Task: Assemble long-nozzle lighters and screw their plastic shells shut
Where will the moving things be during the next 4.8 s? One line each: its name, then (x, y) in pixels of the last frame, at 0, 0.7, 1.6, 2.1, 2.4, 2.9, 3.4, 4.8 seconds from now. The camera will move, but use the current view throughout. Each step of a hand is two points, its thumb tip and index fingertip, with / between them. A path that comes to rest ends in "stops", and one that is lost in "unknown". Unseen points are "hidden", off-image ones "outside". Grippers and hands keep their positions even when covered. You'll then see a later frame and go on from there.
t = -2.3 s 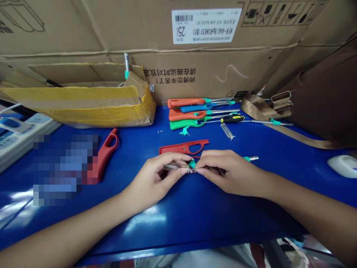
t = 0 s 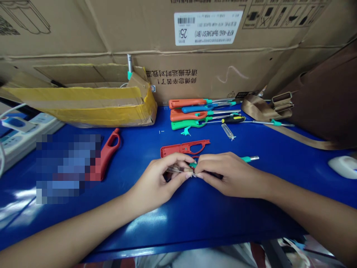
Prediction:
left hand: (192, 173)/(194, 163) (192, 171)/(191, 163) (192, 172)/(192, 163) (193, 174)/(193, 167) (192, 173)/(192, 167) (192, 174)/(193, 168) (186, 173)/(189, 172) (183, 169)/(186, 163)
right hand: (199, 175)/(199, 180) (199, 170)/(196, 176) (198, 173)/(196, 172) (202, 176)/(198, 180) (199, 173)/(196, 173) (198, 174)/(196, 175) (203, 169)/(200, 166) (205, 177)/(186, 163)

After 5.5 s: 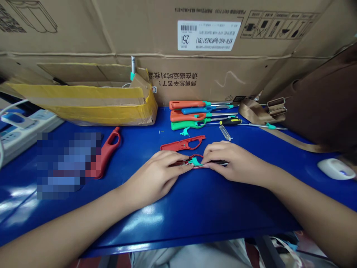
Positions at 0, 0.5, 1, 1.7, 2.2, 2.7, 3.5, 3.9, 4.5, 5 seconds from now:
red long-nozzle lighter: (196, 162) (196, 164) (196, 164) (194, 162) (191, 162) (190, 161) (192, 161) (192, 167) (193, 180) (192, 157)
red plastic shell half: (182, 144) (187, 146) (190, 149) (188, 161) (187, 162) (186, 161) hidden hidden hidden hidden
left hand: (181, 172)/(196, 168) (179, 161)/(186, 150) (179, 161)/(186, 146) (177, 169)/(185, 158) (175, 169)/(181, 161) (176, 170)/(181, 160) (180, 168)/(180, 164) (181, 154)/(183, 172) (191, 187)/(195, 184) (179, 155)/(164, 176)
right hand: (205, 165)/(202, 168) (206, 152)/(203, 153) (209, 141)/(208, 144) (200, 165)/(195, 157) (201, 167)/(193, 158) (199, 166)/(192, 155) (202, 164)/(198, 160) (200, 181)/(191, 158) (203, 183)/(202, 183) (208, 162)/(210, 154)

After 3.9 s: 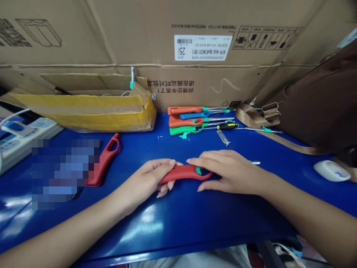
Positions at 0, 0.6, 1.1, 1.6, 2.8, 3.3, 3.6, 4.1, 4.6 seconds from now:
red long-nozzle lighter: (191, 173) (192, 185) (190, 162) (171, 148) (200, 163) stops
clear fuel canister: (223, 137) (223, 137) (223, 137) (223, 137) (223, 137) (223, 140) (221, 141) (214, 146) (214, 146)
left hand: (179, 159)/(182, 178) (190, 193)/(194, 189) (178, 161)/(163, 182) (154, 142)/(146, 164) (181, 172)/(180, 159) (182, 170)/(185, 164) (180, 170)/(185, 163) (183, 180)/(187, 167) (179, 176)/(185, 165)
right hand: (199, 186)/(190, 163) (202, 188)/(202, 188) (206, 167)/(209, 159) (222, 142)/(219, 136) (215, 162)/(226, 161) (226, 141)/(222, 135) (226, 141)/(220, 142) (230, 137)/(220, 127) (224, 131)/(223, 129)

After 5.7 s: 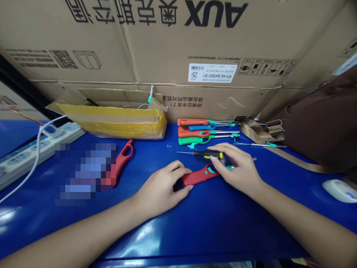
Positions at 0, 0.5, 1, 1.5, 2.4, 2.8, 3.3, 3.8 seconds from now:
black and yellow screwdriver: (209, 155) (229, 144) (234, 147) (230, 149) (233, 147) (232, 148) (233, 147) (236, 152)
left hand: (190, 187)/(195, 175) (190, 187)/(195, 176) (193, 172)/(194, 170) (192, 169)/(191, 173) (192, 170)/(190, 172) (194, 172)/(190, 173) (193, 173)/(190, 173) (193, 176)/(193, 177)
right hand: (213, 158)/(208, 150) (228, 144)/(228, 139) (244, 141)/(239, 138) (237, 142)/(232, 141) (240, 138)/(237, 139) (240, 139)/(236, 140) (240, 139)/(236, 139) (230, 154)/(235, 132)

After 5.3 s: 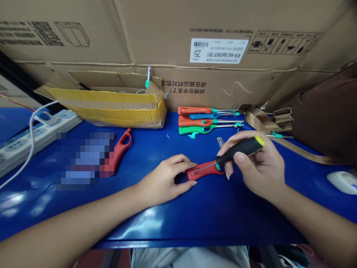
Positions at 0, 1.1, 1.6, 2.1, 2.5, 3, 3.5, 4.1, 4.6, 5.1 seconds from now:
black and yellow screwdriver: (239, 151) (237, 155) (238, 160) (209, 153) (214, 151) (213, 152) (219, 161) (211, 163) (215, 163) (214, 160)
left hand: (196, 183)/(202, 168) (197, 183)/(201, 170) (197, 184)/(202, 169) (197, 183)/(200, 173) (196, 184)/(201, 170) (197, 184)/(200, 173) stops
right hand: (234, 153)/(233, 142) (230, 160)/(230, 147) (224, 168)/(231, 142) (205, 162)/(193, 135) (204, 157)/(202, 130) (212, 159)/(201, 129) (214, 161)/(203, 144) (222, 168)/(202, 147) (215, 167)/(203, 141) (219, 165)/(201, 143)

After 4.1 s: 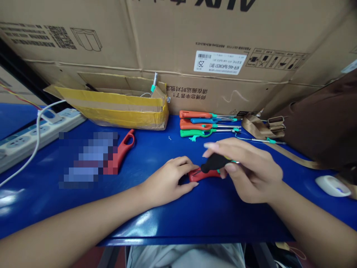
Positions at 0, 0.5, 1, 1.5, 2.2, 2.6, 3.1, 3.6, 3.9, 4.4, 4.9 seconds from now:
red long-nozzle lighter: (206, 174) (207, 174) (207, 174) (207, 174) (206, 174) (208, 173) (200, 175) (197, 175) (204, 174) (202, 175) (197, 176)
right hand: (225, 166)/(209, 147) (218, 166)/(210, 142) (221, 164)/(207, 144) (219, 167)/(210, 138) (214, 172)/(206, 139) (217, 167)/(206, 137) (217, 175)/(206, 143) (209, 173)/(201, 157) (217, 168)/(204, 137) (210, 167)/(206, 147) (208, 174)/(202, 155)

